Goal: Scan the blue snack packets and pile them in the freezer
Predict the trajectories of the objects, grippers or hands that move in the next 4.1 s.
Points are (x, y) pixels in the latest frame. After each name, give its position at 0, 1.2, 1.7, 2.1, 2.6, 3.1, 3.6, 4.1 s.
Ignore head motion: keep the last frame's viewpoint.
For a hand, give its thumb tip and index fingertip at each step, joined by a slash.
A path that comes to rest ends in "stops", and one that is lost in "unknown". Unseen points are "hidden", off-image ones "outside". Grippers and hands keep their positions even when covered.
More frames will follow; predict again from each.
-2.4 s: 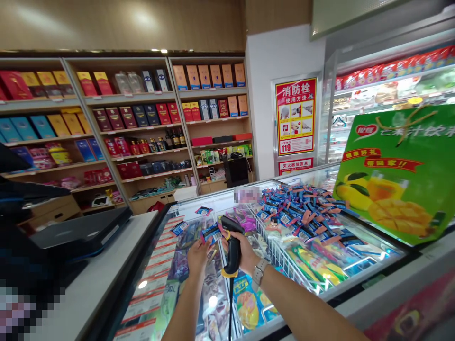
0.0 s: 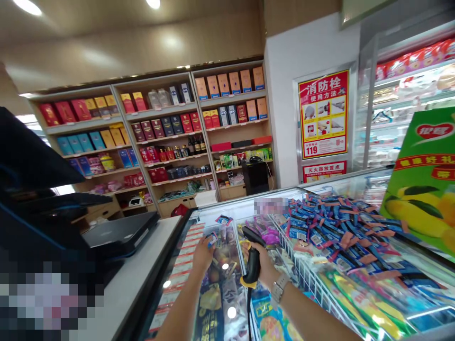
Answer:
black and yellow barcode scanner: (253, 255) (254, 268) (262, 261) (253, 258) (291, 240) (320, 228) (269, 242) (264, 250)
blue snack packet: (211, 241) (230, 251) (228, 248) (225, 248) (257, 238) (304, 216) hidden hidden
blue snack packet: (224, 220) (224, 220) (224, 220) (224, 220) (224, 220) (224, 220) (223, 219) (246, 237)
left hand: (212, 247)/(213, 239) (226, 249)/(224, 255) (225, 250)/(224, 255) (222, 250)/(222, 256) (255, 240)/(251, 244) (304, 217)/(302, 215) (228, 224)/(224, 217) (253, 251)/(248, 238)
right hand: (249, 243)/(250, 247) (247, 252)/(245, 252) (250, 252)/(252, 256) (246, 265)/(255, 274) (285, 228)/(284, 232) (319, 216)/(317, 215) (266, 230)/(266, 233) (258, 235)/(259, 241)

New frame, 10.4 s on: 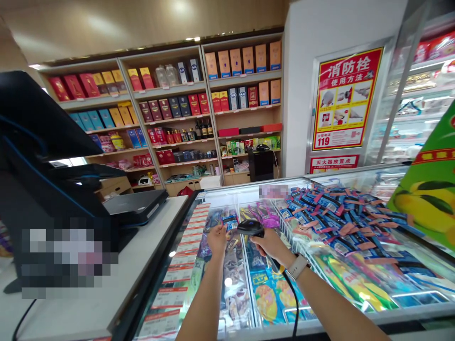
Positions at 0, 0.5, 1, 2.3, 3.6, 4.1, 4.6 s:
black and yellow barcode scanner: (255, 232) (223, 233) (208, 242) (316, 227) (259, 232) (247, 237) (204, 252)
blue snack packet: (230, 224) (200, 229) (188, 236) stops
blue snack packet: hidden hidden hidden (296, 211) (233, 224) (213, 232) (189, 241)
left hand: (227, 223)/(227, 228) (197, 228)/(199, 231) (187, 233)/(187, 225) (299, 210)/(291, 215) (228, 223)/(228, 226) unknown
right hand: (250, 238)/(258, 249) (221, 222)/(220, 225) (207, 229)/(206, 233) (315, 216)/(316, 218) (254, 238)/(261, 245) (237, 224)/(238, 228) (204, 238)/(199, 240)

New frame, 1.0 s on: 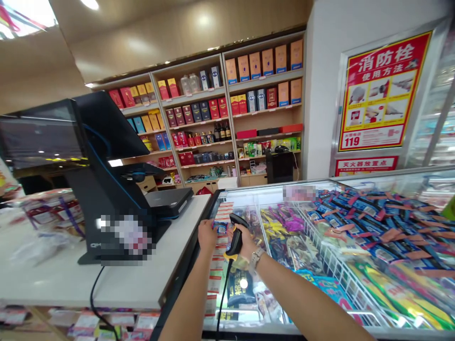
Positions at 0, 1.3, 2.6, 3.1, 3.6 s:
black and yellow barcode scanner: (237, 236) (351, 228) (289, 229) (277, 233) (233, 244)
blue snack packet: hidden (325, 212) (258, 222) (239, 227) (218, 234)
left hand: (215, 226)/(215, 220) (329, 211)/(321, 215) (254, 220)/(254, 223) unknown
right hand: (235, 224)/(234, 227) (350, 217)/(350, 220) (283, 234)/(292, 241) (265, 220)/(267, 223) (232, 231)/(229, 233)

